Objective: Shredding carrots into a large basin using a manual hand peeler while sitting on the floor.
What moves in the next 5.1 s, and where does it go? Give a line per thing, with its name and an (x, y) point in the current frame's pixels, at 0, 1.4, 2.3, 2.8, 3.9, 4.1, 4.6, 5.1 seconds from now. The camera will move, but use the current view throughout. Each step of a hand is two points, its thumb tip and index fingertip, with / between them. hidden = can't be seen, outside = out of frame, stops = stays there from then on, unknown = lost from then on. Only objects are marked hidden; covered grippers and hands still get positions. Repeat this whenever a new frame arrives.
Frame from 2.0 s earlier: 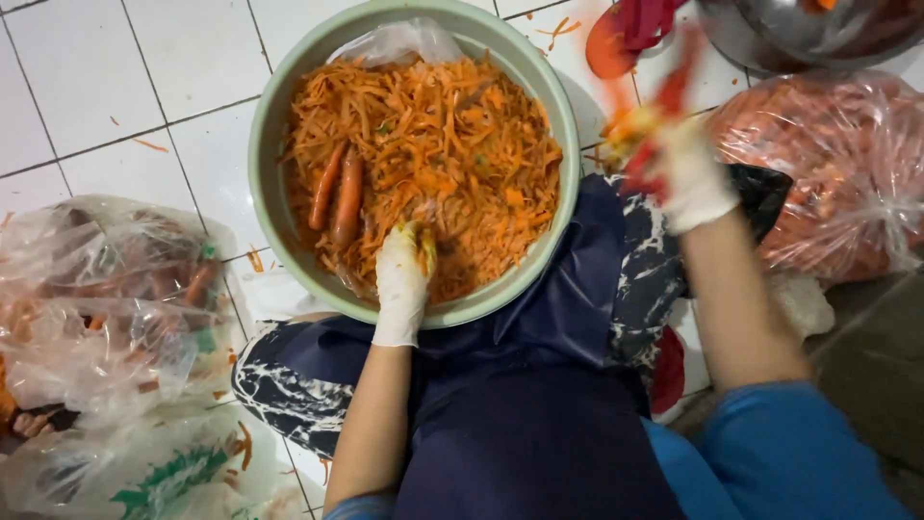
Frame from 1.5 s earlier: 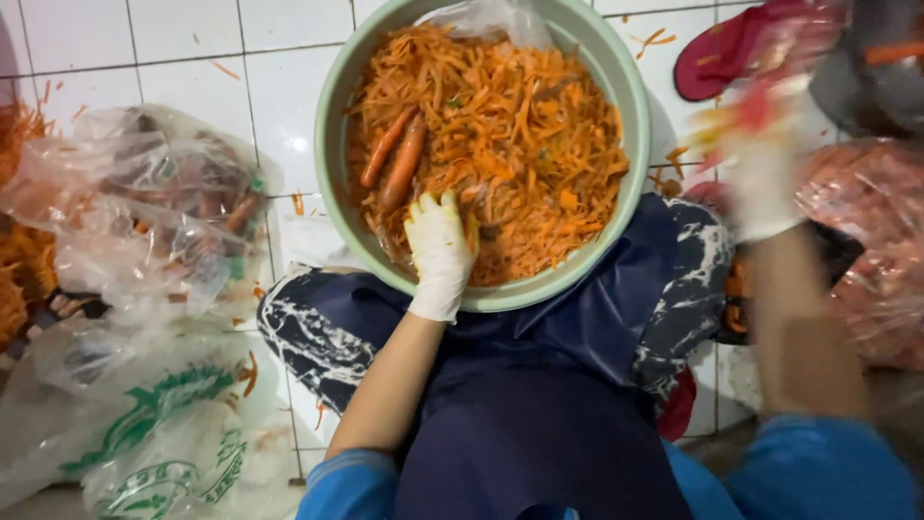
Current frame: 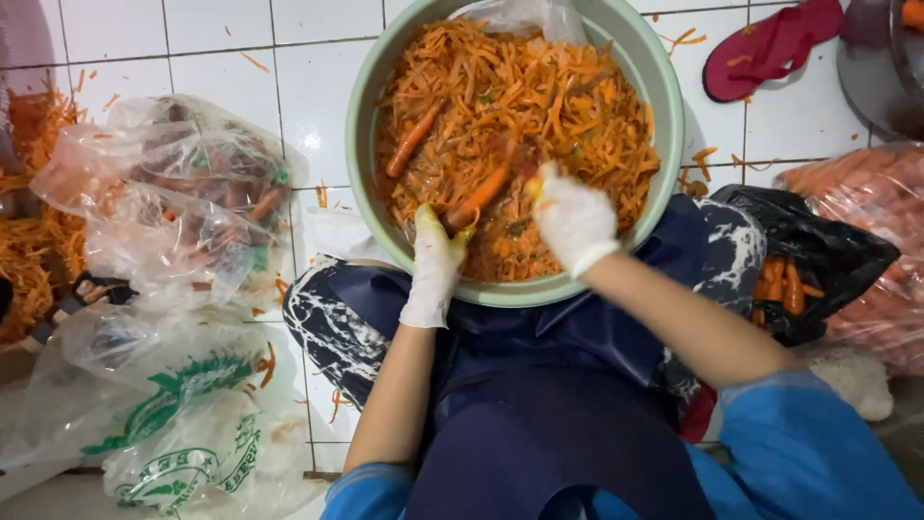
red hand peeler: (525, 170) (525, 174) (515, 179) (489, 206) (485, 218) (529, 164) (485, 218) (521, 162)
left hand: (475, 230)/(445, 209) (480, 228)/(431, 201) (453, 214)/(451, 213) (479, 233)/(456, 213) (463, 225)/(440, 207) (472, 228)/(443, 209) stops
right hand: (542, 198)/(547, 177) (541, 200)/(551, 204) (538, 209)/(536, 193) (527, 222)/(529, 218) (521, 223)/(520, 198) (547, 184)/(551, 170) (518, 224)/(521, 205) (546, 193)/(545, 174)

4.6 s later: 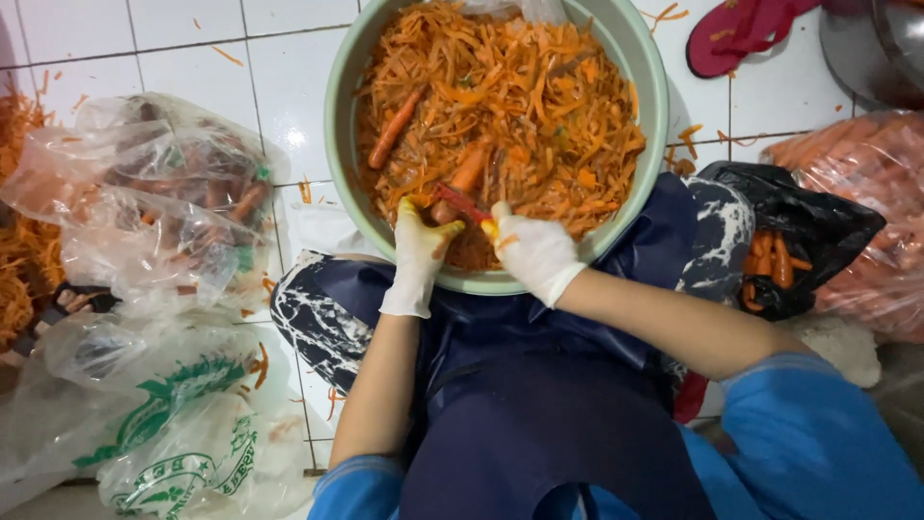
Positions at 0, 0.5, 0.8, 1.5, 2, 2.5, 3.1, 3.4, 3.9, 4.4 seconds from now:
red hand peeler: (474, 212) (509, 154) (507, 167) (510, 154) (500, 173) (500, 158) (523, 149) (521, 174) (477, 206) (495, 164)
thick carrot: (461, 183) (465, 183) (461, 183) (463, 188) (461, 194) (460, 194) (451, 199) (449, 192) (444, 229) (448, 194)
left hand: (467, 222)/(431, 203) (465, 224)/(430, 207) (464, 221)/(432, 207) (462, 227)/(428, 201) (466, 227)/(439, 207) (457, 237)/(440, 209) (445, 226)/(421, 195) (439, 167)/(433, 147) (462, 225)/(437, 212) (463, 207)/(452, 202)
right hand: (507, 217)/(510, 198) (535, 185)/(533, 166) (523, 200)/(524, 173) (531, 180)/(537, 165) (524, 186)/(532, 167) (527, 176)/(531, 162) (536, 176)/(549, 164) (520, 183)/(524, 179) (502, 219)/(512, 206) (506, 195)/(524, 169)

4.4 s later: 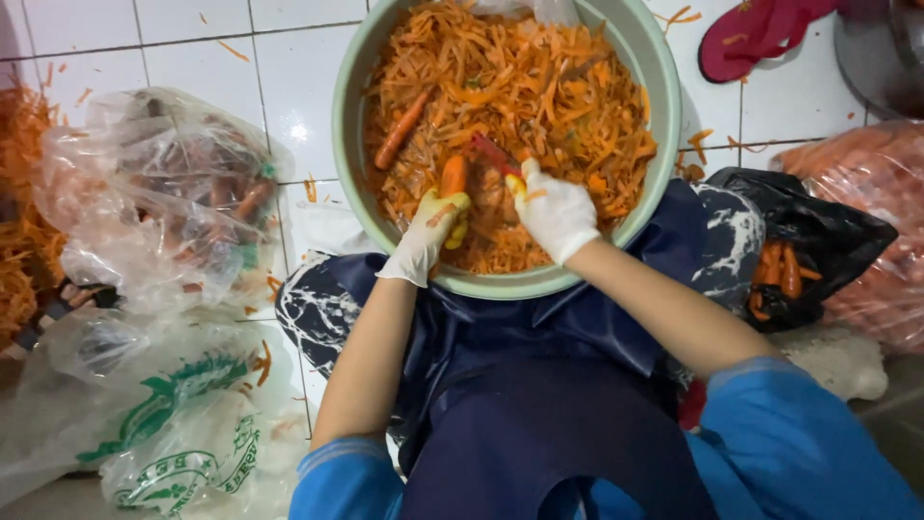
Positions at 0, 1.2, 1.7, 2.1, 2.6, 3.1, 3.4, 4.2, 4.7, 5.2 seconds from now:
thick carrot: (453, 191) (463, 189) (460, 177) (466, 177) (466, 184) (465, 178) (467, 179) (462, 197) (473, 179) (466, 175)
left hand: (467, 204)/(457, 199) (466, 203)/(451, 188) (458, 193)/(461, 204) (461, 203)/(459, 199) (468, 198)/(459, 199) (459, 175)/(465, 183) (458, 181)/(473, 190) (446, 172)/(456, 202) (476, 192)/(459, 191) (461, 172)/(461, 190)
right hand: (512, 193)/(530, 168) (520, 190)/(531, 166) (518, 186)/(528, 160) (521, 184)/(536, 166) (521, 164)/(538, 152) (509, 176)/(526, 157) (510, 185)/(526, 168) (508, 203)/(524, 185) (519, 177)/(538, 166) (517, 187)/(529, 173)

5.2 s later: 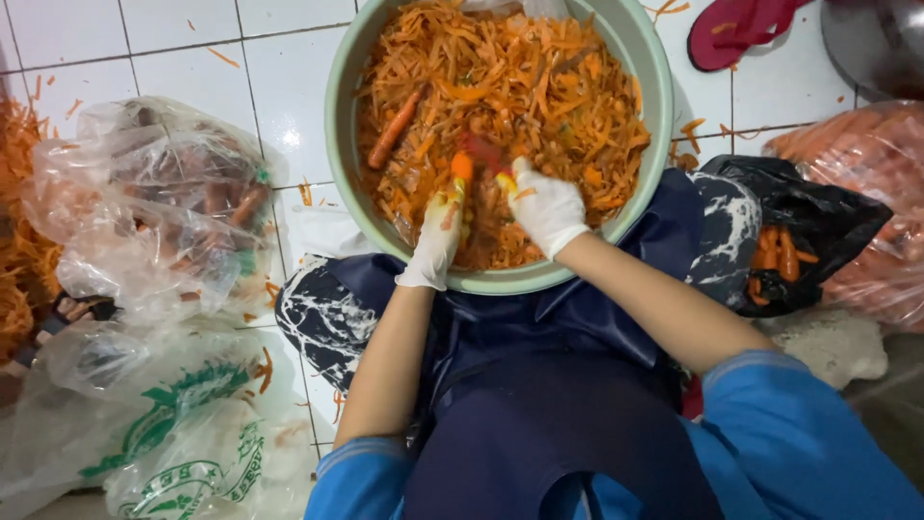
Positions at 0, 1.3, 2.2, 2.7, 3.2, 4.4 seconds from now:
red hand peeler: (494, 160) (508, 146) (497, 173) (501, 183) (500, 181) (537, 158)
thick carrot: (461, 178) (470, 172) (465, 187) (471, 190) (471, 192) (517, 179)
left hand: (455, 175)/(457, 193) (456, 176)/(465, 193) (491, 186)/(475, 175) (494, 193)/(477, 178) (502, 200)/(484, 179) (499, 182)/(488, 151)
right hand: (511, 188)/(523, 173) (521, 170)/(542, 156) (520, 199)/(532, 186) (533, 216)/(535, 186) (527, 206)/(537, 190) (510, 188)/(527, 156)

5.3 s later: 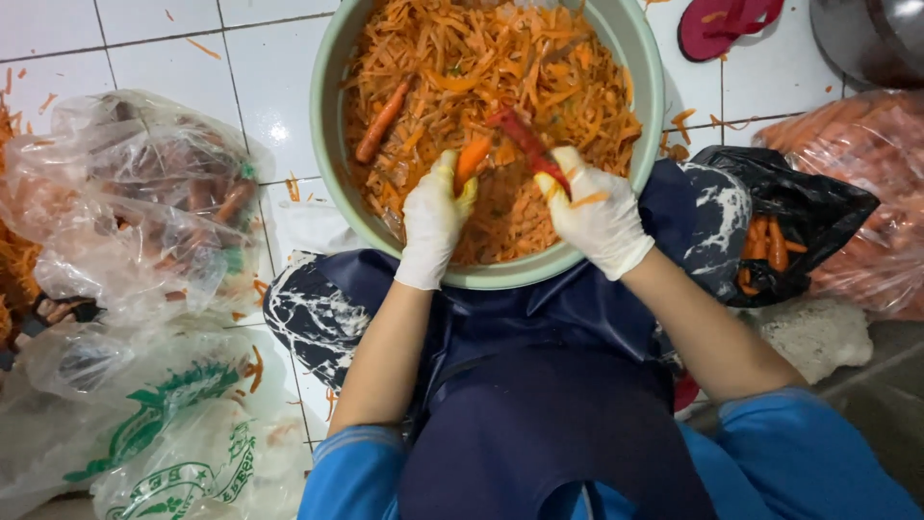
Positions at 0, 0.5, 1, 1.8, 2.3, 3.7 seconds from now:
red hand peeler: (533, 150) (533, 138) (535, 141) (542, 136) (523, 142) (475, 155)
thick carrot: (469, 165) (464, 178) (475, 190) (506, 225) (447, 169) (456, 176)
left hand: (474, 179)/(460, 164) (480, 194)/(457, 174) (495, 186)/(480, 171) (517, 241)/(505, 191) (465, 179)/(437, 164) (473, 181)/(456, 166)
right hand: (541, 184)/(555, 156) (539, 170)/(557, 141) (528, 160)/(545, 145) (527, 140)/(555, 132) (519, 166)/(539, 144) (495, 176)/(505, 153)

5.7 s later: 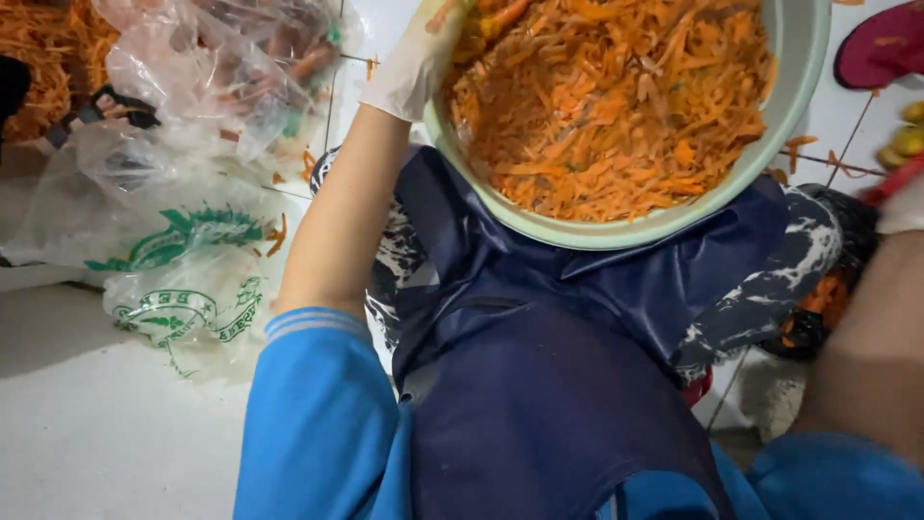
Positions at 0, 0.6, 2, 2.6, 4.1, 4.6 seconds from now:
red hand peeler: (895, 182) (727, 100) (592, 92) (630, 77) (560, 94) (565, 108)
thin carrot: (498, 20) (526, 27) (548, 125) (567, 107) (548, 94) (557, 102)
left hand: outside/(500, 3) (503, 39)/(498, 44) (542, 129)/(530, 142) (558, 120)/(546, 119) (513, 102)/(517, 117) (520, 111)/(522, 124)
right hand: outside/(920, 103) (713, 114)/(731, 84) (603, 157)/(615, 157) (629, 114)/(640, 121) (573, 142)/(583, 148) (579, 173)/(586, 177)

